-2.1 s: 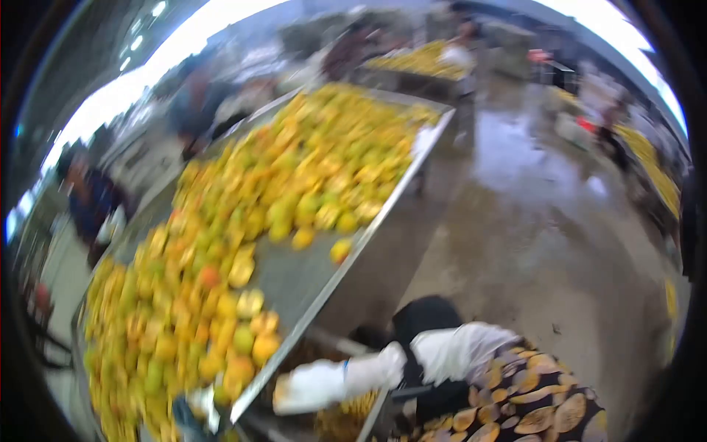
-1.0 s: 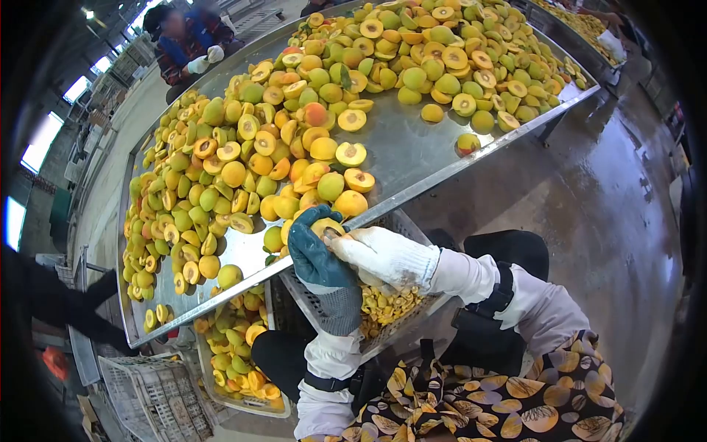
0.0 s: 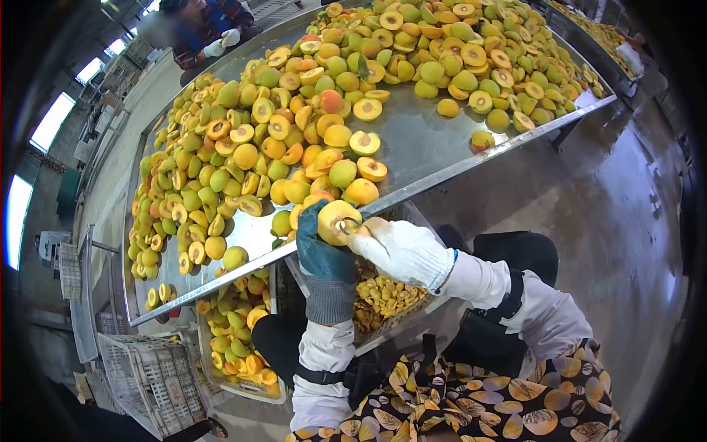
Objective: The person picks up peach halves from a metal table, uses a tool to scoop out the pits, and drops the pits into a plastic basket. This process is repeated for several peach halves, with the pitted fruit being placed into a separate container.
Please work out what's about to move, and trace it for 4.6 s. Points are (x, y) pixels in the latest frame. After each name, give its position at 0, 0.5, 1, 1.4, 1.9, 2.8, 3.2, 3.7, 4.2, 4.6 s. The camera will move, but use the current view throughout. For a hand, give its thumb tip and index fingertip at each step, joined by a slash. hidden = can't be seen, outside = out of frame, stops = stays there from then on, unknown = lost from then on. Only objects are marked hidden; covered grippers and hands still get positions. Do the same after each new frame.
metal pitting tool: (350, 228) (339, 228) (340, 244) (341, 255) (342, 267) hidden hidden (345, 228) (342, 227) (344, 220)
yellow peach half: (338, 222) (329, 222) (335, 225) (343, 225) (258, 287) hidden hidden hidden hidden hidden
orange-yellow peach half: (215, 248) (215, 248) (215, 248) (215, 248) (215, 248) (282, 220) (339, 198) (329, 218) (333, 222) (335, 216)
left hand: (347, 219)/(332, 199) (305, 221)/(317, 201) (310, 224)/(330, 206) (319, 216)/(344, 211) (245, 284)/(259, 277) unknown
right hand: (354, 247)/(370, 238) (338, 255)/(352, 240) (343, 236)/(357, 273) (342, 239)/(359, 273) (357, 283)/(369, 269) unknown

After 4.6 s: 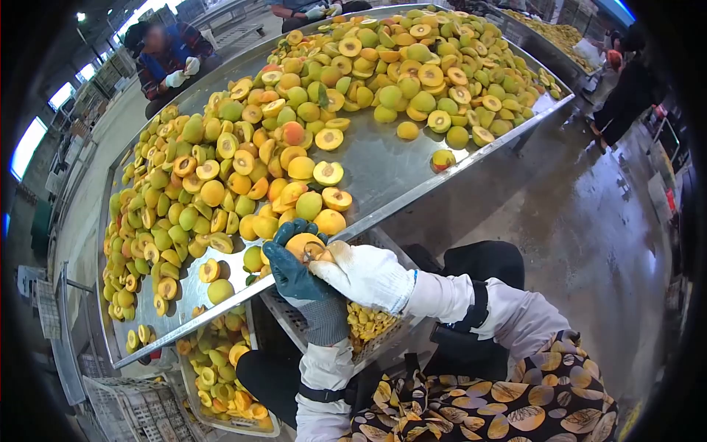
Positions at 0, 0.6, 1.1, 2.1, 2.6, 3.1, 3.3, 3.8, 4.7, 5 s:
orange-yellow peach half: (306, 250) (310, 251) (306, 258) (317, 262) hidden hidden hidden hidden hidden hidden
yellow peach half: (209, 271) (209, 271) (209, 271) (209, 271) (209, 271) (269, 252) (314, 238) (307, 250) (309, 247) (314, 239)
left hand: (269, 254)/(293, 231) (286, 255)/(300, 236) (283, 269)/(296, 236) (284, 248)/(322, 244) (194, 308)/(180, 308) (309, 256)/(287, 236) (330, 261)/(306, 242) (274, 238)/(297, 220) (293, 242)/(310, 228) (294, 239)/(314, 218)
right hand: (320, 271)/(329, 261) (319, 270)/(335, 298) (320, 271)/(341, 304) (314, 287)/(338, 307) (342, 311)/(340, 305) (315, 277)/(325, 280) (317, 230)/(313, 247) (330, 271)/(344, 261) (324, 252)/(336, 288) (327, 253)/(338, 285)

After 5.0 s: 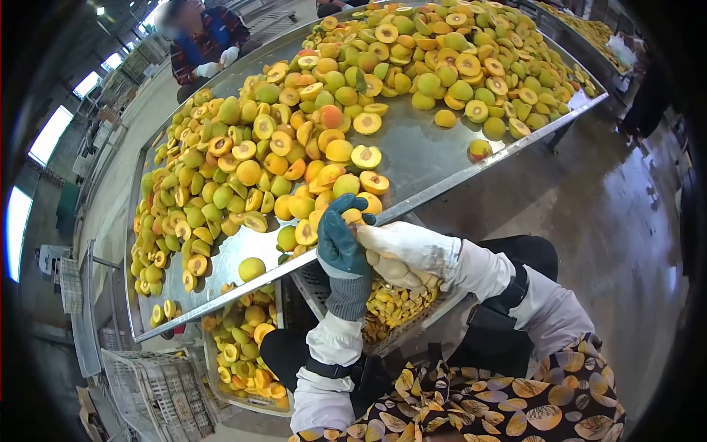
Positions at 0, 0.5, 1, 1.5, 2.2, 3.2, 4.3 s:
yellow peach half: (352, 219) (348, 237) hidden hidden hidden hidden hidden
orange-yellow peach half: hidden hidden hidden hidden (331, 239) (343, 234) (360, 240)
peach pit with yellow flesh: hidden hidden hidden hidden (329, 241) (345, 235) hidden
left hand: (332, 218)/(352, 199) (322, 220)/(360, 212) (228, 279)/(215, 276) (258, 193)/(246, 167) (299, 229)/(321, 209) (341, 228)/(337, 217) (337, 235)/(360, 218)
right hand: (364, 233)/(372, 266) (363, 247)/(376, 277) (385, 300)/(394, 292) (384, 304)/(396, 298) (352, 261)/(366, 251) (350, 249)/(364, 274) (370, 245)/(380, 279)

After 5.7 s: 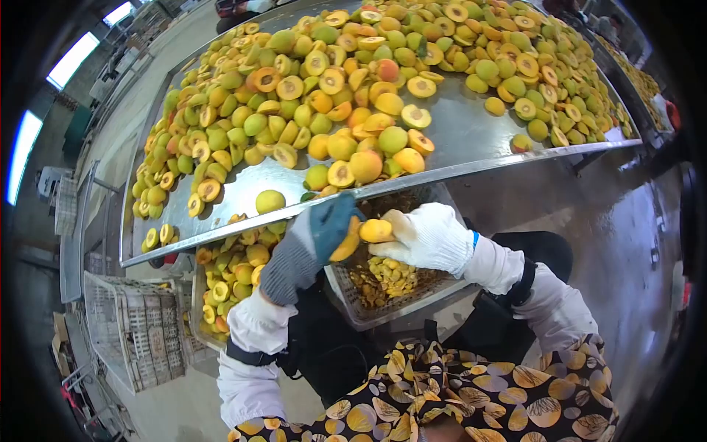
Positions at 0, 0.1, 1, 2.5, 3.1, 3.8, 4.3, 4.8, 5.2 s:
metal pitting tool: hidden hidden (375, 203) (377, 221) (387, 232) (396, 242) (396, 240) (388, 201) (380, 211)
orange-yellow peach half: (346, 240) (295, 250) hidden hidden hidden hidden hidden hidden hidden
green-yellow peach half: (271, 202) (271, 202) (348, 193) (375, 215) (389, 210) hidden hidden hidden hidden
blushed orange peach half: (366, 166) (366, 166) (366, 166) (366, 166) (366, 166) (366, 166) (359, 148) (361, 220) (369, 210)
peach pit with yellow flesh: hidden hidden (350, 193) (377, 217) (385, 229) (391, 239) hidden hidden hidden
left hand: (343, 200)/(352, 219) (282, 216)/(295, 228) (342, 187)/(350, 166) (362, 214)/(371, 194) (367, 194)/(395, 194) (253, 229)/(245, 238) (373, 155)/(351, 136) (387, 224)/(366, 193) (367, 194)/(366, 182)
right hand: (377, 250)/(397, 231) (385, 241)/(404, 228) (380, 221)/(392, 221) (383, 235)/(390, 256) (400, 217)/(404, 256) (394, 253)/(412, 242) (396, 258)/(414, 247) (391, 221)/(392, 243) (382, 225)/(393, 227)

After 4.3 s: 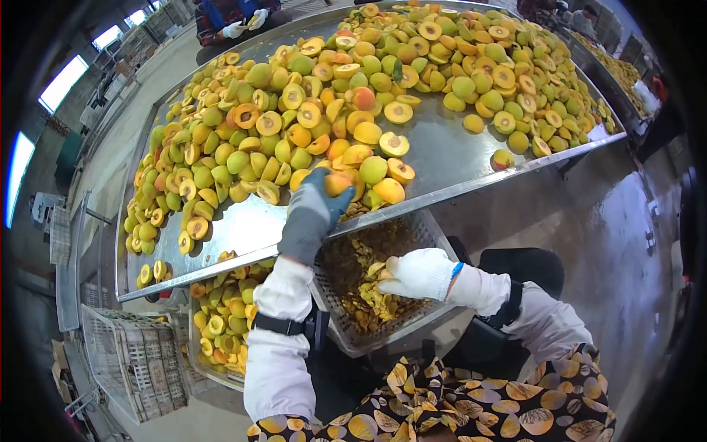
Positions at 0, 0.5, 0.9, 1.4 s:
metal pitting tool: (380, 271) (366, 239) (359, 248) (363, 255)
blushed orange peach half: (338, 183) (343, 259) (351, 246) (361, 255)
left hand: (352, 189)/(329, 171) (366, 261)/(345, 231) (346, 232)/(345, 219) (352, 236)/(365, 240)
right hand: (380, 289)/(399, 276) (369, 259)/(373, 279) (361, 263)/(374, 261) (365, 271)/(383, 263)

